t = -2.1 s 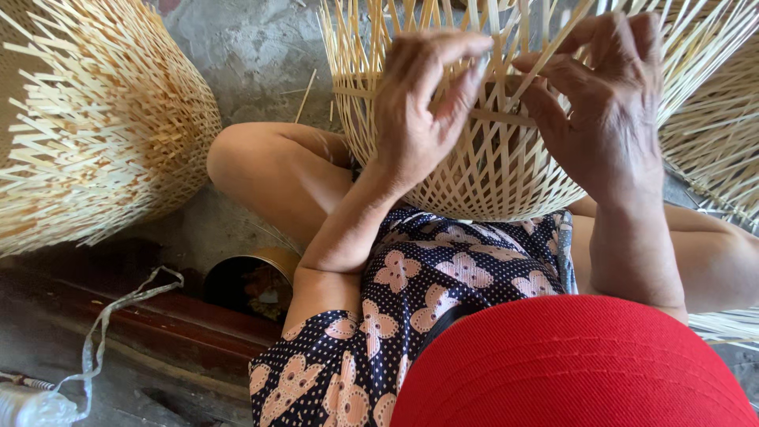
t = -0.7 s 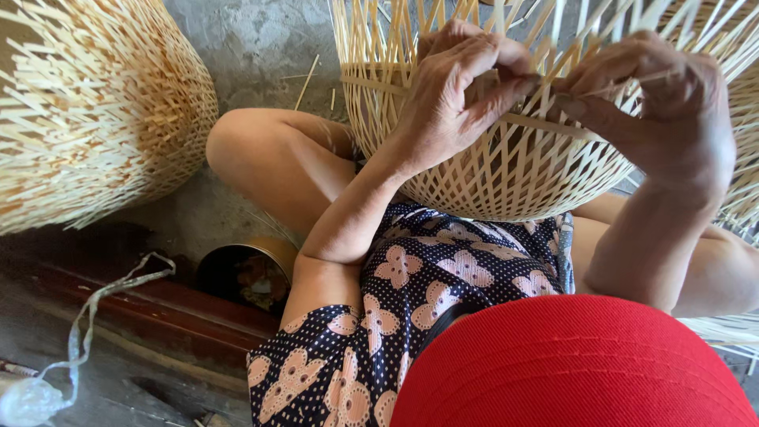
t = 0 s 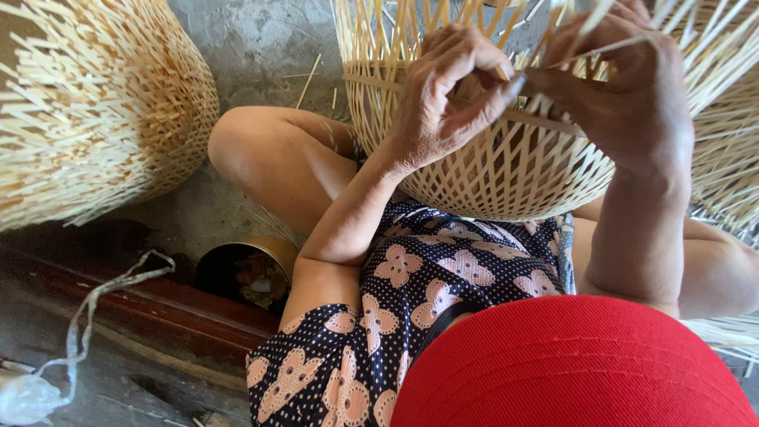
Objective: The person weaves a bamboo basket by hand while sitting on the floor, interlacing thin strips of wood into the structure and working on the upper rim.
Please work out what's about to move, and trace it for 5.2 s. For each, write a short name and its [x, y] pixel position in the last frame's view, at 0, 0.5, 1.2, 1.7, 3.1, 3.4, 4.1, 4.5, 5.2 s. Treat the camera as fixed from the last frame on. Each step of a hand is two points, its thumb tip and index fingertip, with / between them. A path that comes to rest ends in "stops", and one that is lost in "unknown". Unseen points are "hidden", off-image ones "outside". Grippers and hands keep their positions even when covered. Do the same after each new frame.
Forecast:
unfinished woven bamboo basket: [500, 107] [502, 102] [508, 100] [509, 103] [489, 93] [493, 98] [456, 51] [489, 79] [512, 84]
left hand: [521, 81]/[502, 80] [526, 98]/[510, 89] [515, 93]/[501, 93] [527, 68]/[528, 24] [496, 148]/[500, 108] [471, 109]/[468, 84] [359, 43]/[384, 48] [323, 43]/[330, 34] [476, 38]/[478, 24]
right hand: [526, 76]/[541, 70] [555, 113]/[560, 87] [526, 78]/[541, 65] [552, 78]/[559, 66] [583, 58]/[590, 52] [559, 1]/[564, 5] outside outside [735, 59]/[723, 61]

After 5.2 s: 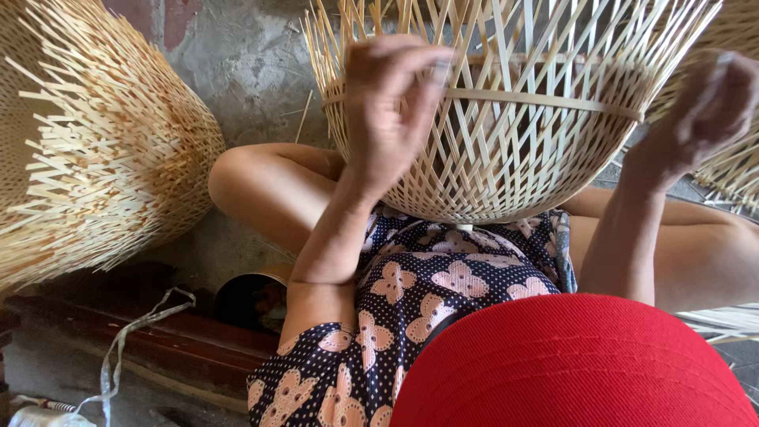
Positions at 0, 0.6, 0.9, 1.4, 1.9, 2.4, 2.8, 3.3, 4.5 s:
unfinished woven bamboo basket: [489, 107] [494, 121] [492, 120] [497, 124] [490, 123] [483, 122] [480, 123] [482, 124] [475, 124]
left hand: [443, 72]/[443, 61] [540, 103]/[523, 62] [543, 90]/[534, 67] [527, 108]/[527, 89] [527, 100]/[522, 92] [517, 86]/[519, 77] [515, 75]/[516, 51] [519, 96]/[504, 86] [501, 83]/[489, 79]
right hand: [707, 63]/[698, 65] [579, 92]/[569, 79] [602, 93]/[607, 92] [509, 106]/[522, 46] [511, 81]/[531, 68] [549, 71]/[566, 63] [536, 88]/[544, 78] [512, 94]/[523, 58] [492, 99]/[503, 71]

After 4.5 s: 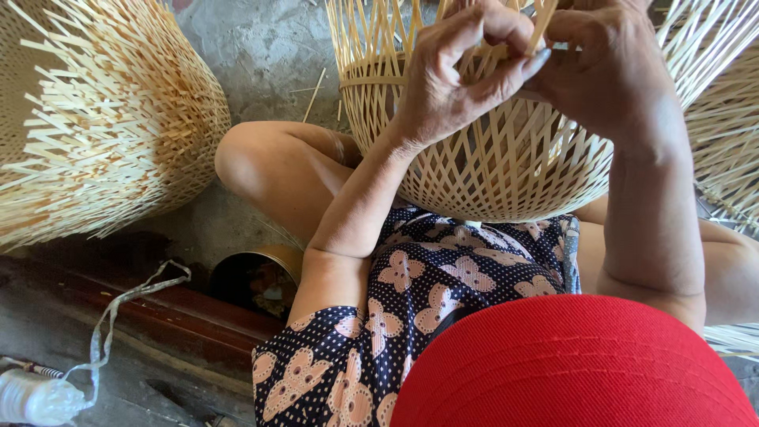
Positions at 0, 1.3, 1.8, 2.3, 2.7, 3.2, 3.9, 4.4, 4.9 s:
unfinished woven bamboo basket: [500, 102] [500, 101] [515, 105] [502, 105] [510, 103] [515, 105] [511, 107] [512, 107] [518, 107]
left hand: [534, 57]/[523, 51] [504, 58]/[498, 5] [337, 23]/[351, 32] [308, 25]/[296, 10] [541, 72]/[533, 32] [552, 88]/[543, 73] [573, 86]/[566, 47] [566, 74]/[550, 69] [562, 83]/[539, 76]
right hand: [518, 77]/[534, 45] [652, 67]/[694, 34] [695, 102]/[677, 72] [687, 82]/[682, 68] [623, 88]/[631, 79] [554, 87]/[565, 57] [580, 106]/[599, 112] [601, 80]/[614, 75] [595, 51]/[614, 38]

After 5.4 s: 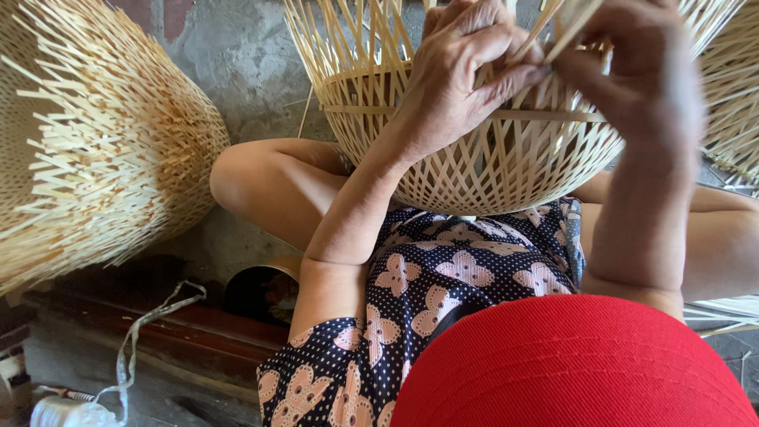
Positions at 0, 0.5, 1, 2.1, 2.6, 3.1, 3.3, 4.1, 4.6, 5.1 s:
unfinished woven bamboo basket: [489, 107] [488, 106] [485, 106] [481, 104] [481, 105] [476, 103] [476, 103] [474, 105] [470, 106] [465, 104]
left hand: [545, 81]/[528, 62] [531, 86]/[533, 64] [522, 71]/[512, 61] [507, 76]/[501, 69] [499, 83]/[490, 83] [500, 54]/[488, 18] [494, 50]/outside [491, 99]/[482, 90] [496, 81]/[486, 55] [437, 77]/[421, 61]
right hand: [556, 57]/[553, 44] [534, 74]/[537, 38] [556, 58]/[559, 30] [595, 29]/outside [516, 92]/[524, 39] [516, 80]/[527, 65] [517, 88]/[529, 95] [493, 94]/[496, 41] [513, 82]/[524, 68] [515, 138]/[525, 136]

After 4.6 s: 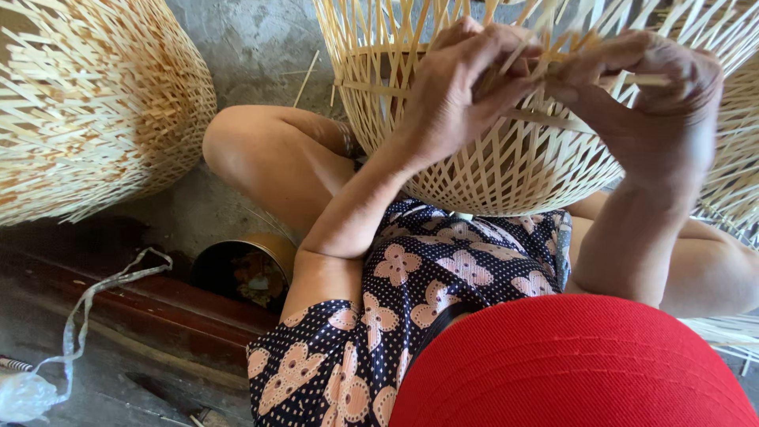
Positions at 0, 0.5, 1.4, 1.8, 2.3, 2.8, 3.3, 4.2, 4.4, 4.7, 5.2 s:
unfinished woven bamboo basket: [503, 102] [499, 99] [484, 102] [486, 99] [484, 101] [492, 101] [494, 98] [512, 99] [510, 99] [510, 104] [504, 101]
left hand: [530, 81]/[528, 52] [478, 66]/[470, 45] [501, 87]/[496, 66] [496, 83]/[483, 69] [481, 91]/[469, 86] [464, 114]/[453, 96] [473, 159]/[470, 117] [389, 84]/[353, 25] [384, 76]/[353, 25] [393, 72]/[348, 26] [548, 220]/[554, 114]
right hand: [551, 83]/[567, 70] [539, 141]/[551, 140] [497, 73]/[513, 53] [523, 85]/[532, 44] [502, 83]/[501, 63] [591, 67]/[592, 43] [562, 39]/[572, 30] [679, 127]/[737, 54] [683, 107]/[719, 48] [699, 101]/[721, 51] [696, 94]/[711, 49]

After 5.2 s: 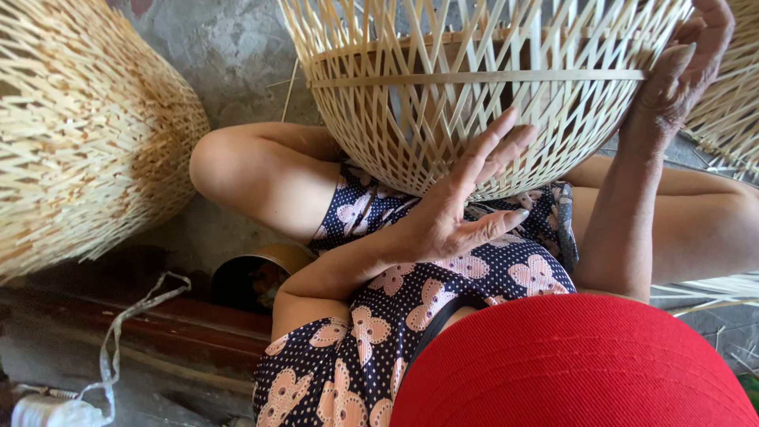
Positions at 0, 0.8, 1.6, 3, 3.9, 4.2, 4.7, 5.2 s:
unfinished woven bamboo basket: [480, 88] [482, 81] [481, 92] [478, 101] [463, 95] [461, 97] [454, 94] [463, 90]
left hand: [521, 214]/[505, 109] [309, 43]/[344, 38] [415, 129]/[403, 101] [484, 97]/[478, 79] [443, 114]/[434, 99] [450, 169]/[439, 139] [464, 61]/outside [485, 46]/[474, 2]
right hand: [677, 54]/outside [719, 58]/[693, 31] [695, 43]/[673, 9] [511, 57]/[530, 31] [532, 123]/[548, 123] [550, 92]/[546, 77] [501, 69]/[501, 46] [504, 58]/[517, 49]

